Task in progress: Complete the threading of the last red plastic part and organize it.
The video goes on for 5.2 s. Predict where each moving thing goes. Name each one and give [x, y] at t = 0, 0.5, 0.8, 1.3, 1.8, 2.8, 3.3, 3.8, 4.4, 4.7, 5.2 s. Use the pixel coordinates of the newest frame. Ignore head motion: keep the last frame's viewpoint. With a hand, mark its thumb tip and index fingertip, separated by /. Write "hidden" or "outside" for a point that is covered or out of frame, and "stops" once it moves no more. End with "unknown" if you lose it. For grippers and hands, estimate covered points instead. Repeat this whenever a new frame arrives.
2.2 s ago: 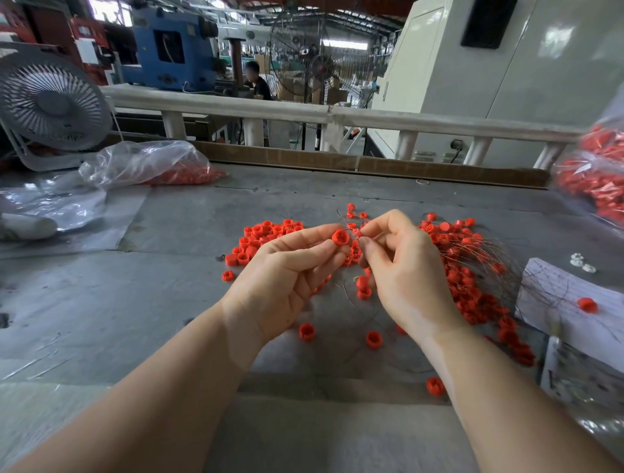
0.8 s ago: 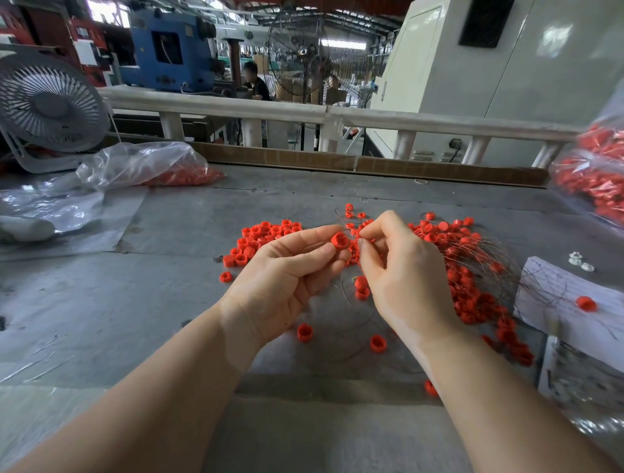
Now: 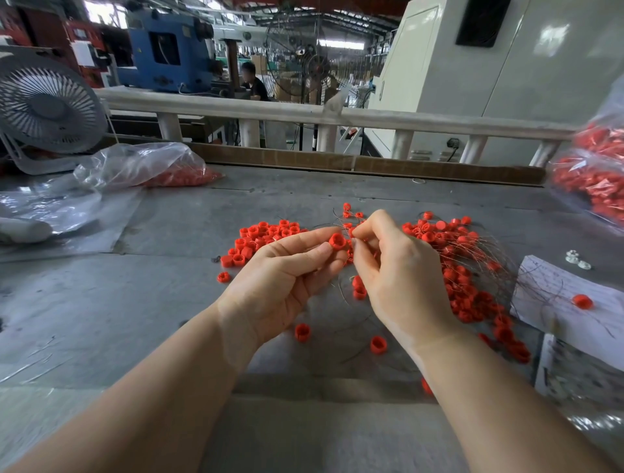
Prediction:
left hand: [331, 252]/[347, 233] [330, 252]/[345, 233] [339, 261]/[348, 232] [335, 255]/[347, 231] [334, 249]/[346, 233] [332, 253]/[345, 229] [332, 254]/[345, 229] [331, 258]/[346, 233] [339, 262]/[356, 235] [340, 259]/[355, 233] [328, 253]/[337, 233]
right hand: [354, 237]/[356, 241] [356, 236]/[358, 241] [357, 237]/[359, 241] [358, 236]/[359, 241] [358, 236]/[360, 241] [357, 237]/[358, 237] [355, 239]/[358, 239] [355, 238]/[357, 240] [347, 243]/[346, 243] [339, 247]/[340, 245] [348, 232]/[348, 234]

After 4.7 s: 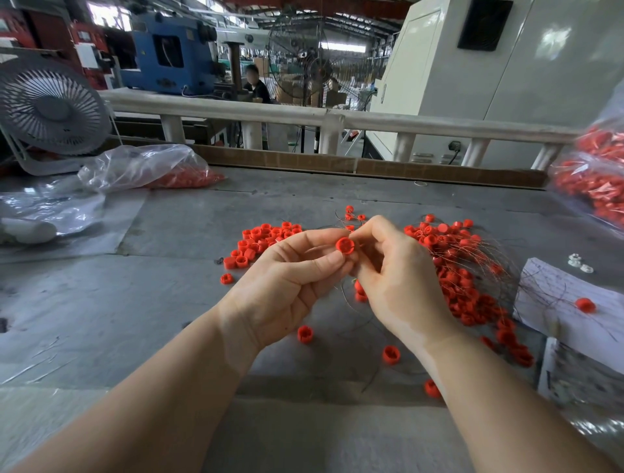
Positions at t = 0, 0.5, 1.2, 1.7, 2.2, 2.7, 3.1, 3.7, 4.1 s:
red plastic cap: [345, 245] [332, 240] [336, 242] stops
left hand: [342, 262]/[358, 236] [331, 256]/[340, 235] [333, 256]/[345, 236] [330, 254]/[343, 235] [331, 256]/[343, 236] [331, 255]/[344, 238] [332, 253]/[343, 235] [334, 250]/[341, 232] [336, 249]/[343, 232]
right hand: [341, 250]/[343, 248] [350, 234]/[350, 237] [343, 242]/[343, 244] [344, 243]/[344, 245] stops

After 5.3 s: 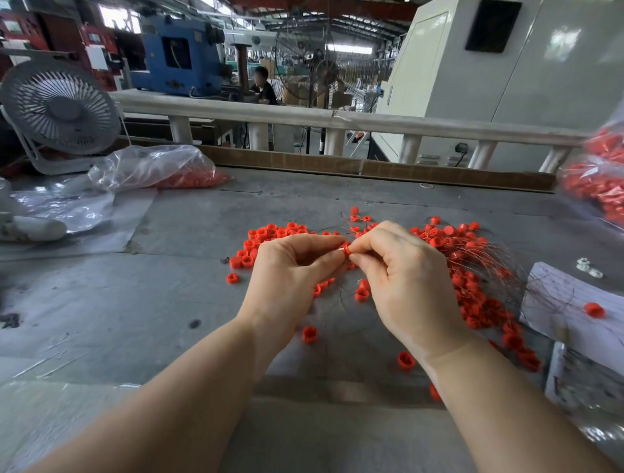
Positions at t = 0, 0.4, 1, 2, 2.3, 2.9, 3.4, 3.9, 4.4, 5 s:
thin metal wire: [348, 254] [348, 254] [348, 248] [351, 248] [350, 248] [350, 252] [349, 247] [348, 252] [348, 241] [352, 239]
right hand: [353, 251]/[353, 253] [352, 250]/[352, 253] [354, 242]/[353, 246] [355, 242]/[351, 244] [353, 243]/[347, 245] [348, 251]/[351, 247] [341, 248]/[349, 243] [341, 253]/[349, 252] [356, 243]/[357, 225] [352, 238]/[351, 236]

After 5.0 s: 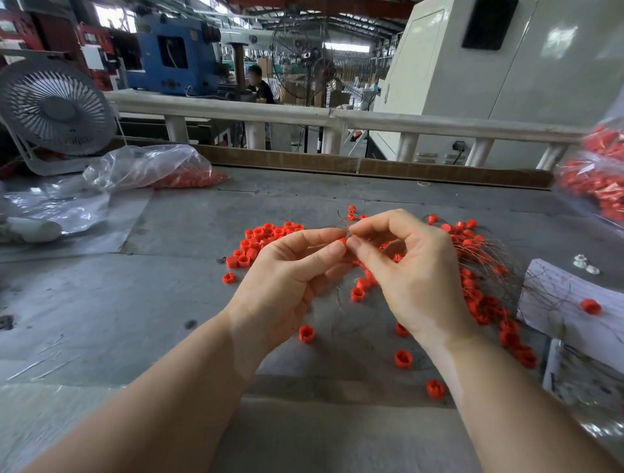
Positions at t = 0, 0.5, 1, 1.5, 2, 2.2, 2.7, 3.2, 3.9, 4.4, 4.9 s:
thin metal wire: [348, 237] [338, 249] [338, 244] [343, 242] [354, 228] [357, 225] [360, 223] [361, 223] [336, 238] [336, 245] [333, 246]
left hand: [342, 250]/[355, 238] [341, 244]/[344, 241] [335, 244]/[339, 236] [335, 248]/[320, 236] [348, 247]/[339, 228] [348, 247]/[342, 225] [357, 256]/[360, 233] [358, 257]/[362, 232] [342, 243]/[332, 239] [349, 253]/[333, 247] [341, 255]/[326, 246]
right hand: [348, 237]/[348, 234] [329, 254]/[333, 240] [334, 249]/[340, 238] [344, 242]/[345, 238] [355, 231]/[352, 223] [358, 227]/[355, 221] [358, 222]/[358, 227] [359, 222]/[358, 227] [337, 249]/[324, 240] [329, 253]/[328, 246] [327, 252]/[324, 243]

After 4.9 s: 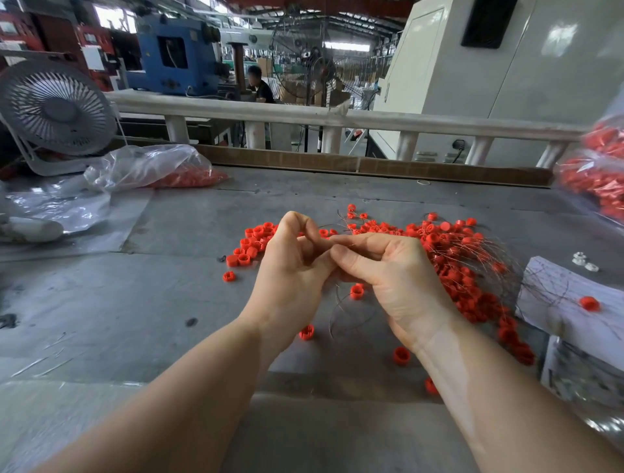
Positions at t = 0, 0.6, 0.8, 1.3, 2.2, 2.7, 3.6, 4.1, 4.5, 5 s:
thin metal wire: [332, 244] [367, 221] [367, 221] [369, 218] [366, 219] [366, 218] [386, 223] hidden hidden hidden
left hand: [340, 252]/[325, 243] [354, 259]/[358, 238] [351, 254]/[365, 239] [345, 238]/[367, 239] [353, 255]/[345, 226] [353, 253]/[349, 236] [341, 256]/[340, 253] [330, 248]/[330, 251] [307, 251]/[309, 244] [328, 270]/[325, 259]
right hand: [326, 250]/[323, 241] [361, 219]/[353, 222] [361, 219]/[353, 224] [363, 215]/[355, 223] [366, 219]/[356, 224] [357, 220]/[354, 229] [384, 220]/[380, 222] [477, 229]/[468, 227] unknown

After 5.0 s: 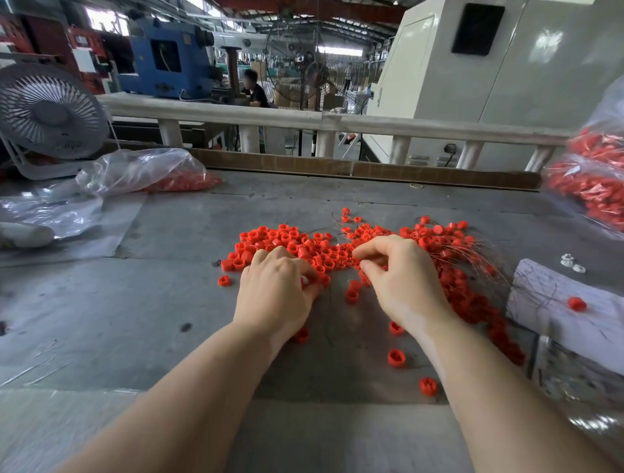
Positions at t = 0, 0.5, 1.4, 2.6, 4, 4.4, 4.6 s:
left hand: [323, 273]/[320, 262] [327, 266]/[325, 258] [329, 267]/[331, 259] [330, 268]/[332, 262] [329, 260]/[334, 247] [320, 253]/[331, 242] [320, 253]/[331, 242]
right hand: [364, 255]/[351, 250] [362, 260]/[343, 258] [356, 264]/[350, 261] [357, 263]/[350, 259] [356, 263]/[357, 265] [344, 264]/[341, 255] [347, 266]/[343, 268]

